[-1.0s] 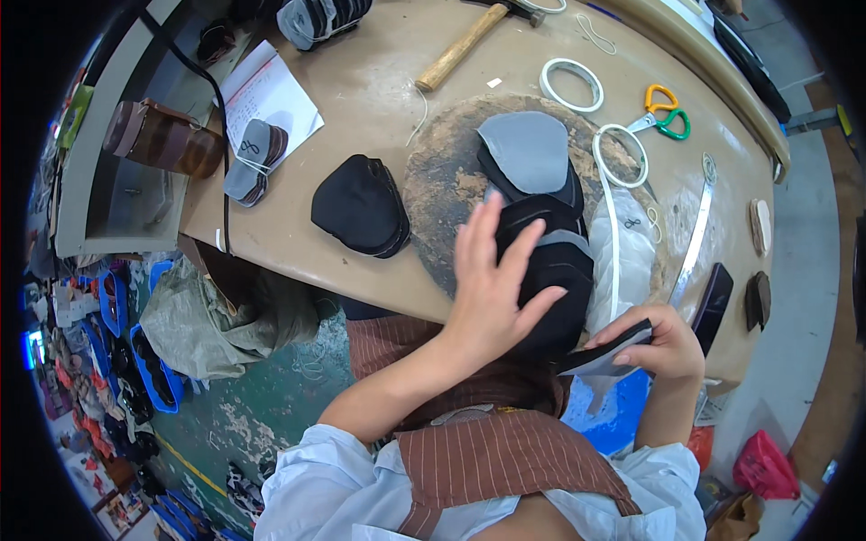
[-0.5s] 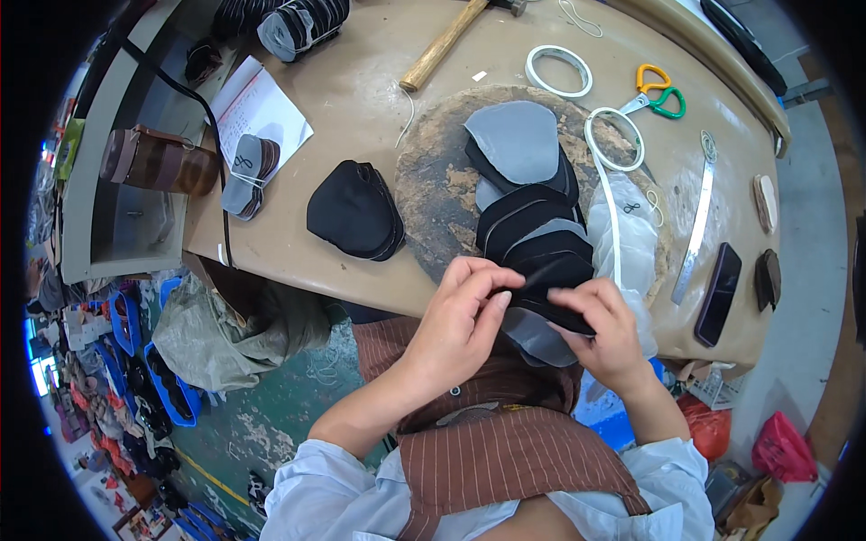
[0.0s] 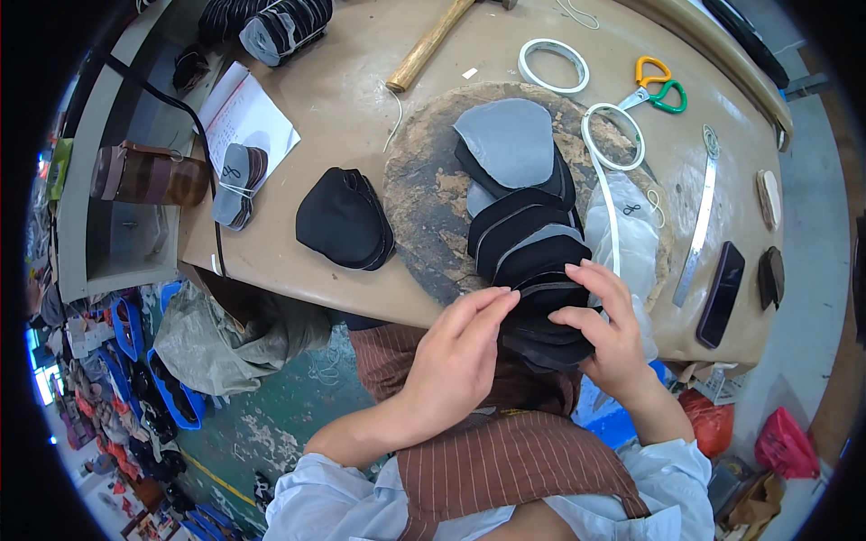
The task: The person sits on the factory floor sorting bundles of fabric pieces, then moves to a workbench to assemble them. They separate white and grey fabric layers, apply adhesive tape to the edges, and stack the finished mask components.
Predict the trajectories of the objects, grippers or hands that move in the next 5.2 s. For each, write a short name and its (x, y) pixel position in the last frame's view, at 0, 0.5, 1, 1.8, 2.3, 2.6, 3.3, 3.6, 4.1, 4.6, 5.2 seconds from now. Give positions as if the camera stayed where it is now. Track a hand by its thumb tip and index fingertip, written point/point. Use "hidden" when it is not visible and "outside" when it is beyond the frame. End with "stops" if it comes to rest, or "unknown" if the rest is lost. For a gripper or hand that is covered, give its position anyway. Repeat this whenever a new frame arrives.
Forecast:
stack of black and grey fabric pieces: (547, 325) (547, 323) (558, 326) (557, 322) (559, 326) (554, 325) (555, 344) (536, 348) (623, 401) (560, 304) (609, 361)
light grey fabric piece: (540, 234) (540, 234) (540, 234) (540, 234) (540, 234) (540, 234) (540, 234) (540, 234) (540, 234) (540, 234) (340, 227)
left hand: (490, 332)/(515, 298) (497, 342)/(516, 302) (550, 340)/(545, 300) (545, 336)/(544, 301) (542, 332)/(544, 299) (527, 323)/(535, 292) (561, 313)/(547, 299) (533, 317)/(526, 308) (296, 188)/(303, 184) (519, 246)/(524, 227) (303, 207)/(302, 189)
right hand: (571, 333)/(561, 314) (566, 335)/(561, 313) (561, 336)/(560, 320) (568, 333)/(562, 316) (577, 333)/(562, 308) (568, 342)/(558, 312) (565, 336)/(569, 325) (554, 337)/(553, 331) (622, 394)/(621, 358) (587, 318)/(576, 285) (625, 362)/(605, 315)

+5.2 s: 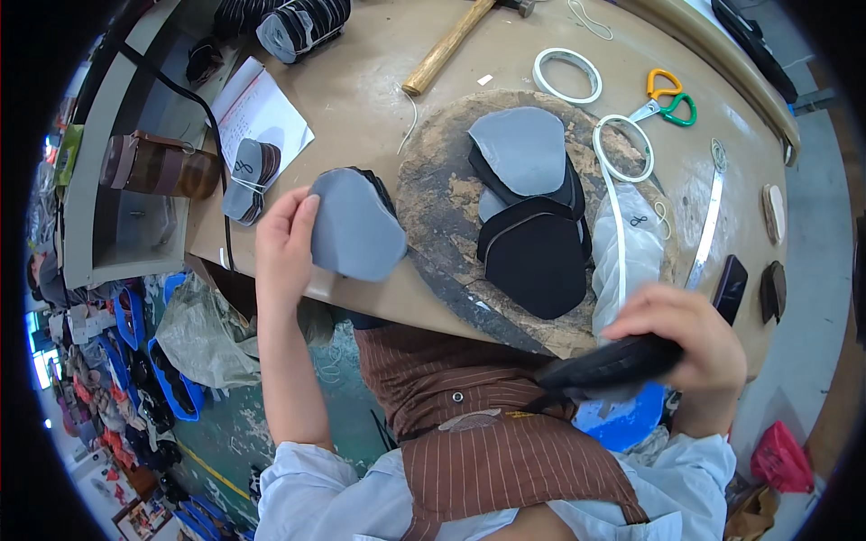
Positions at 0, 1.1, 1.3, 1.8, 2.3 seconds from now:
stack of black and grey fabric pieces: (612, 368) (547, 281) (547, 279) (548, 282) (539, 285)
left hand: (319, 204)/(319, 186) (501, 304)/(522, 249) (498, 302)/(515, 244) (494, 306)/(520, 258) (495, 246)/(506, 226)
right hand: (627, 370)/(610, 324) (575, 321)/(559, 285) (572, 319)/(558, 284) (575, 322)/(557, 288) (570, 319)/(550, 305)

